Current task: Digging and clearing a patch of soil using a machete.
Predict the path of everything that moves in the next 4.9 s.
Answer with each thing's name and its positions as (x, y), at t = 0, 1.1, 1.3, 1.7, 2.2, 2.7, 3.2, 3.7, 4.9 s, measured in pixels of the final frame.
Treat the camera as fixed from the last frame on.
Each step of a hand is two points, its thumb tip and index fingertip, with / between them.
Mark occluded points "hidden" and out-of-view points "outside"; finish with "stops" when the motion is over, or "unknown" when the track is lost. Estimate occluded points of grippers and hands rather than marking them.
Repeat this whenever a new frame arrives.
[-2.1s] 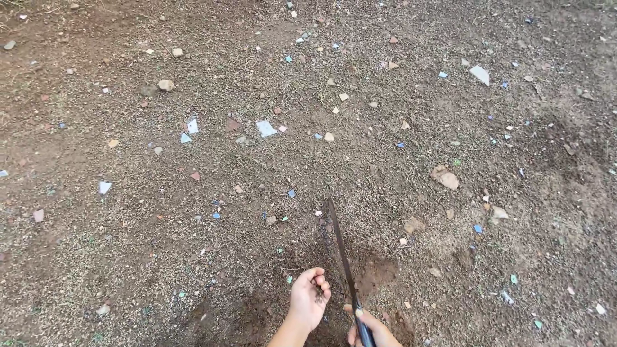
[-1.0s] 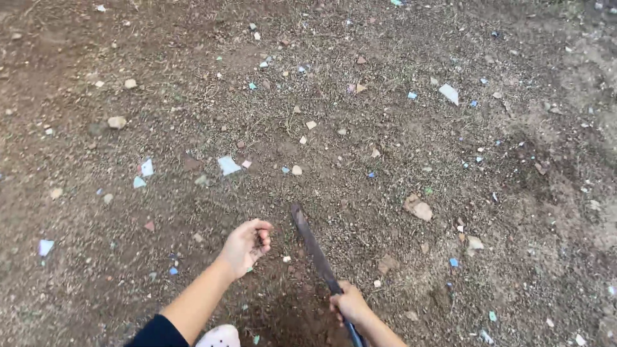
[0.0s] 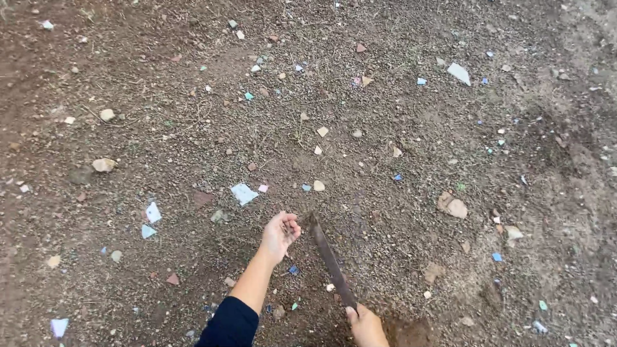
machete with dark blade: (340, 282) (370, 271) (352, 281) (352, 280) (363, 268) (365, 269) (349, 283) (367, 274) (370, 272)
handful of weeds and roots: (287, 232) (285, 251) (284, 253) (281, 255) (283, 255) stops
left hand: (279, 211)/(291, 217) (278, 230)/(289, 234) (278, 233)/(289, 235) (277, 235)/(287, 236) (279, 236)/(287, 237) (278, 236)/(286, 236) (277, 234)/(286, 235) (276, 233)/(288, 235) (286, 234)/(290, 234)
right hand: (350, 305)/(351, 311) (365, 290)/(364, 301) (362, 296)/(364, 304) (362, 295)/(366, 307) (365, 290)/(367, 302) (362, 293)/(363, 305) (360, 299)/(364, 311) (366, 293)/(371, 305) (365, 292)/(370, 305)

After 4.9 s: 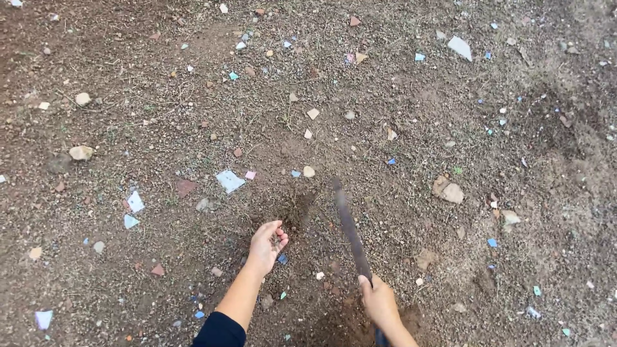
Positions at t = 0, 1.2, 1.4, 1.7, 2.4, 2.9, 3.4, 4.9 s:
machete with dark blade: (361, 260) (365, 260) (330, 282) (362, 257) (334, 267) (312, 277) (279, 281) (286, 274)
handful of weeds and roots: (276, 240) (271, 241) (271, 242) (272, 239) (281, 219) (264, 241) (211, 269) (214, 257)
left hand: (274, 223)/(279, 222) (272, 222)/(274, 222) (271, 223)/(273, 224) (272, 223)/(273, 222) (287, 219)/(285, 221) (261, 237)/(261, 232) (203, 256)/(210, 257) (209, 243)/(210, 245)
right hand: (355, 280)/(360, 293) (355, 280)/(358, 294) (342, 295)/(349, 305) (360, 278)/(363, 291) (338, 293)/(337, 303) (320, 301)/(324, 311) (290, 297)/(295, 301) (300, 290)/(307, 292)

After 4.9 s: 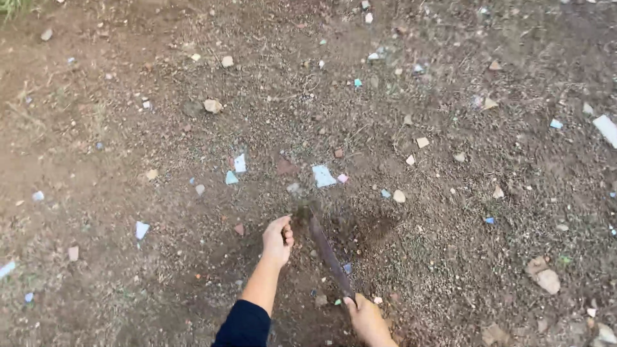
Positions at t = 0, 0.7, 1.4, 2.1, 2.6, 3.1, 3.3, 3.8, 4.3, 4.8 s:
machete with dark blade: (339, 278) (353, 263) (364, 261) (358, 267) (358, 266) (343, 279) (359, 266) (351, 274) (355, 277) (346, 275)
handful of weeds and roots: (284, 234) (292, 217) (288, 225) (291, 219) (291, 223) (292, 221) (290, 222) (290, 223) stops
left hand: (285, 220)/(285, 222) (294, 205)/(293, 209) (290, 212)/(288, 214) (291, 212)/(289, 213) (293, 213)/(289, 213) (292, 215)/(288, 213) (290, 214)/(287, 214) (291, 216)/(287, 214) (295, 223)/(290, 218) (299, 225)/(297, 223)
right hand: (349, 298)/(354, 303) (358, 290)/(360, 298) (367, 288)/(369, 299) (365, 292)/(367, 302) (358, 293)/(360, 303) (355, 300)/(358, 309) (362, 294)/(363, 306) (356, 300)/(357, 308) (363, 302)/(367, 310) (355, 298)/(356, 308)

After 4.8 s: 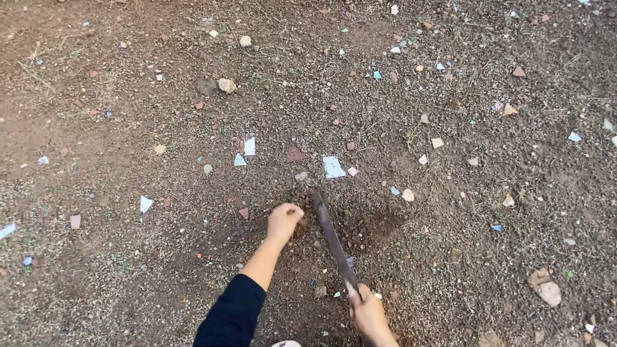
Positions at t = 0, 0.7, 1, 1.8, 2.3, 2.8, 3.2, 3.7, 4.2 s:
machete with dark blade: (343, 265) (342, 253) (353, 248) (355, 246) (339, 256) (349, 247) (354, 246) (341, 250) (342, 260)
handful of weeds and roots: (294, 213) (259, 211) (261, 214) (264, 215) (257, 211) (267, 218) (272, 226) (269, 221) (267, 227)
left hand: (300, 212)/(298, 210) (261, 197)/(262, 195) (263, 195)/(262, 198) (268, 201)/(267, 197) (259, 195)/(259, 190) (269, 203)/(269, 198) (275, 209)/(276, 204) stops
right hand: (351, 288)/(351, 297) (349, 268)/(350, 278) (351, 265)/(354, 273) (352, 264)/(353, 273) (345, 267)/(348, 275) (354, 267)/(355, 276) (353, 265)/(355, 275) (352, 266)/(355, 278) (354, 273)/(356, 281)

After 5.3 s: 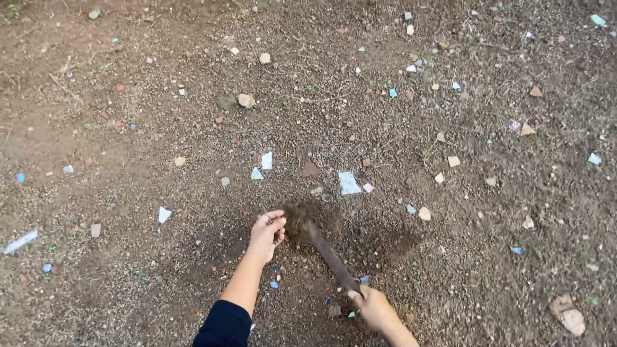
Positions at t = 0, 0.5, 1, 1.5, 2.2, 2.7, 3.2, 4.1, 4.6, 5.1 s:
machete with dark blade: (343, 276) (337, 280) (351, 273) (342, 267) (331, 277) (354, 267) (335, 277) (321, 292) (334, 272) (337, 268)
handful of weeds and roots: (277, 233) (282, 235) (292, 229) (247, 215) (248, 230) (265, 239) (269, 241) (264, 240) (268, 223) (271, 212)
left hand: (281, 218)/(281, 212) (287, 223)/(285, 218) (298, 236)/(293, 221) (247, 201)/(248, 198) (244, 214)/(248, 212) (268, 220)/(268, 221) (274, 222)/(275, 222) (269, 222)/(268, 221) (276, 219)/(270, 217) (278, 211)/(275, 210)
right hand: (352, 286)/(357, 296) (346, 296)/(353, 305) (355, 298)/(356, 311) (345, 286)/(345, 296) (343, 295)/(347, 305) (350, 285)/(353, 298) (347, 292)/(352, 299) (333, 304)/(342, 311) (344, 291)/(351, 295) (345, 289)/(349, 296)

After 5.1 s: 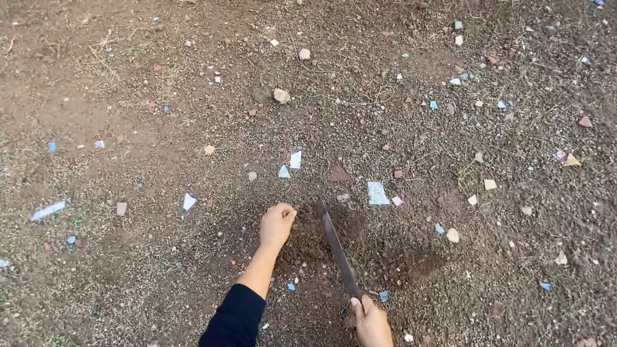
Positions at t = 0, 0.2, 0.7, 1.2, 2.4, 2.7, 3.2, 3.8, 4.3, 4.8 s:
machete with dark blade: (348, 277) (351, 275) (344, 271) (328, 277) (329, 279) (345, 267) (323, 283) (339, 272) (342, 269) (358, 277)
handful of weeds and roots: (286, 214) (291, 200) (274, 231) (254, 242) (251, 246) (252, 245) (256, 248) (255, 247) (252, 245) (270, 250)
left hand: (293, 214)/(290, 213) (300, 200)/(295, 200) (272, 214)/(277, 211) (253, 221)/(258, 224) (249, 225)/(254, 231) (250, 225)/(256, 229) (261, 230)/(262, 229) (258, 228)/(257, 228) (256, 227)/(255, 228) (275, 231)/(274, 231)
right hand: (354, 299)/(358, 307) (355, 301)/(358, 307) (343, 295)/(347, 303) (339, 295)/(343, 303) (339, 299)/(343, 304) (342, 290)/(346, 299) (336, 302)/(340, 309) (340, 296)/(344, 306) (338, 295)/(341, 303) (358, 305)/(357, 316)

